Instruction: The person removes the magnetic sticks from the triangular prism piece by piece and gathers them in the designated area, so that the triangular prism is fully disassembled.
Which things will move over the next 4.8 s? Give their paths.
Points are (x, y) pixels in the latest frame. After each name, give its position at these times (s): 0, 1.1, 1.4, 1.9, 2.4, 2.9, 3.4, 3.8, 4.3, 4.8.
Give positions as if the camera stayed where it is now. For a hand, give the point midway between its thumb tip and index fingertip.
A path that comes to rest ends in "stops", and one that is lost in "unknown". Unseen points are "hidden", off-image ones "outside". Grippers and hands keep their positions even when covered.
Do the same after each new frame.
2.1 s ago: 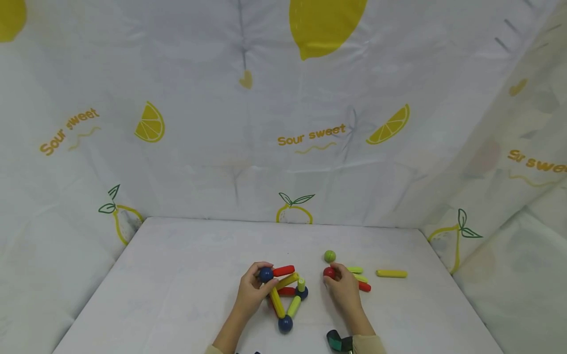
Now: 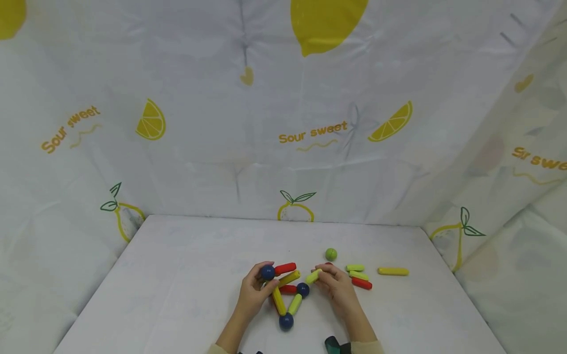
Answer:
short lime-green magnetic stick: (314, 276) (364, 291) stops
short red magnetic stick: (285, 267) (285, 267) (285, 267) (285, 267) (285, 267) (286, 268) (286, 268) (287, 267) (327, 268) (364, 289)
long yellow magnetic stick: (279, 300) (279, 300) (279, 300) (279, 300) (279, 300) (279, 300) (279, 300) (279, 300) (279, 300) (270, 294)
blue magnetic ball: (286, 321) (286, 321) (286, 321) (286, 321) (286, 321) (286, 321) (286, 321) (286, 321) (286, 321) (272, 318)
right hand: (325, 271) (378, 291) (380, 292) (361, 275) (310, 266) (297, 266) (297, 267) (300, 262) (339, 268) (375, 288)

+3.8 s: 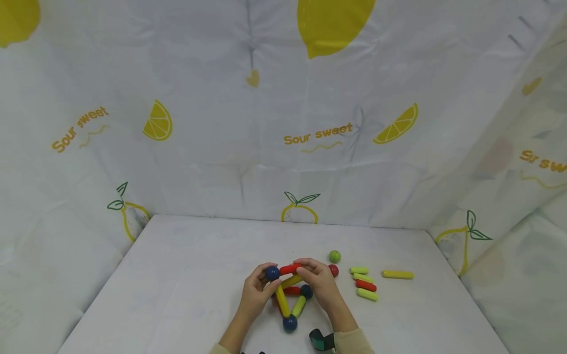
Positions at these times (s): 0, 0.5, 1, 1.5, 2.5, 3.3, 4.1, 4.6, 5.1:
short red magnetic stick: (291, 268) (331, 270) (368, 292) (372, 301) hidden (371, 303) stops
long yellow magnetic stick: (291, 280) (291, 280) (287, 281) (282, 277) (284, 277) (289, 277) (318, 275) (385, 279) (401, 283)
blue magnetic ball: (307, 291) (307, 291) (303, 297) (298, 295) stops
blue magnetic ball: (272, 273) (271, 272) (270, 265) (268, 259) (271, 258) stops
long yellow magnetic stick: (282, 301) (282, 301) (273, 295) (268, 287) (269, 284) (270, 283) (270, 283) (270, 283) hidden
short lime-green magnetic stick: (299, 306) (299, 306) (291, 308) (282, 303) stops
blue magnetic ball: (290, 323) (290, 323) (276, 319) (266, 311) (268, 313) (268, 312) (266, 312) (266, 311) hidden
left hand: (284, 275) (283, 272) (281, 265) (276, 260) (280, 286) stops
right hand: (304, 264) (343, 270) (379, 291) (383, 301) (347, 289) (300, 278) (334, 276) (403, 280) (422, 279)

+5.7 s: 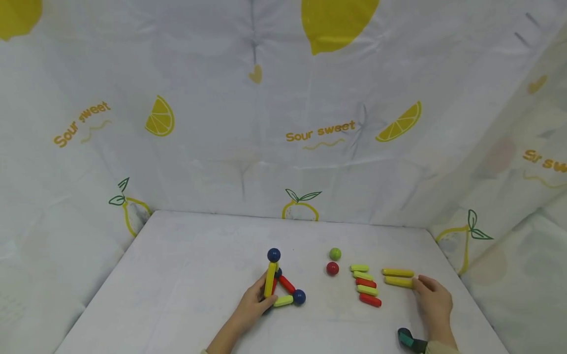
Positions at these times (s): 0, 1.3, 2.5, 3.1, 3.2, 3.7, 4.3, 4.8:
right hand: (427, 278) (302, 297) (306, 294) (301, 300) stops

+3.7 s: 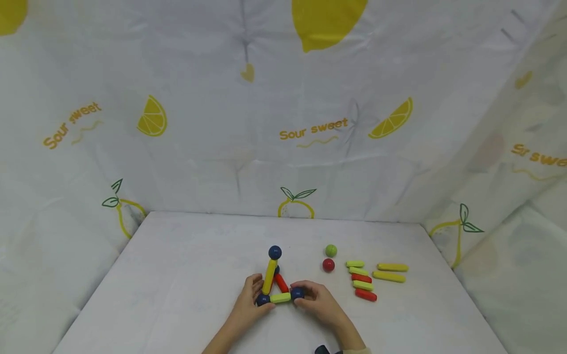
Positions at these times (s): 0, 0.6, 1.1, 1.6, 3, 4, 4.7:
blue magnetic ball: (297, 294) (297, 294) (297, 294) (309, 288) (337, 276) stops
left hand: (276, 290) (287, 301) (285, 300) (282, 300) (283, 300) (276, 272) (280, 267)
right hand: (298, 294) (299, 295) (300, 295) (309, 288) (341, 274) (294, 260) (274, 250)

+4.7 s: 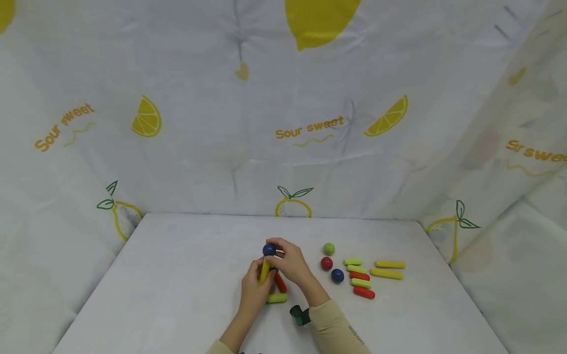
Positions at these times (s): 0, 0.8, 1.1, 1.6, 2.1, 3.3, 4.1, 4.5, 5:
blue magnetic ball: (269, 251) (271, 250) (280, 246) (329, 244) (343, 249) stops
left hand: (278, 267) (278, 266) (278, 266) (278, 268) (278, 270) (278, 271) (274, 281) stops
right hand: (272, 250) (276, 247) (286, 245) (334, 242) (349, 247) (312, 254) (273, 257) (284, 253) (294, 256)

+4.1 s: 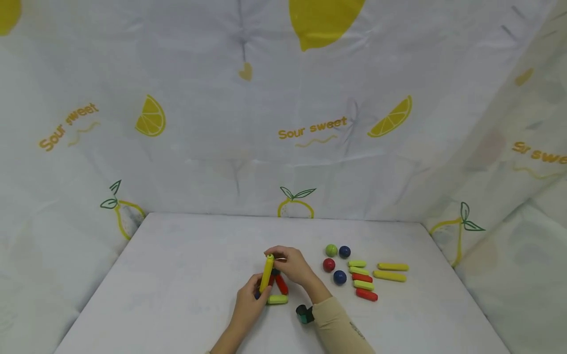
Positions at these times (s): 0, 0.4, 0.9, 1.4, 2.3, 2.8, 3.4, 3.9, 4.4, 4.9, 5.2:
short lime-green magnetic stick: hidden (281, 257) (287, 261) (295, 266) (372, 300) stops
right hand: (274, 258) (286, 253) (296, 257) (304, 263) (381, 296) (382, 301) (382, 286) (302, 271) (274, 261) (279, 265) (283, 263)

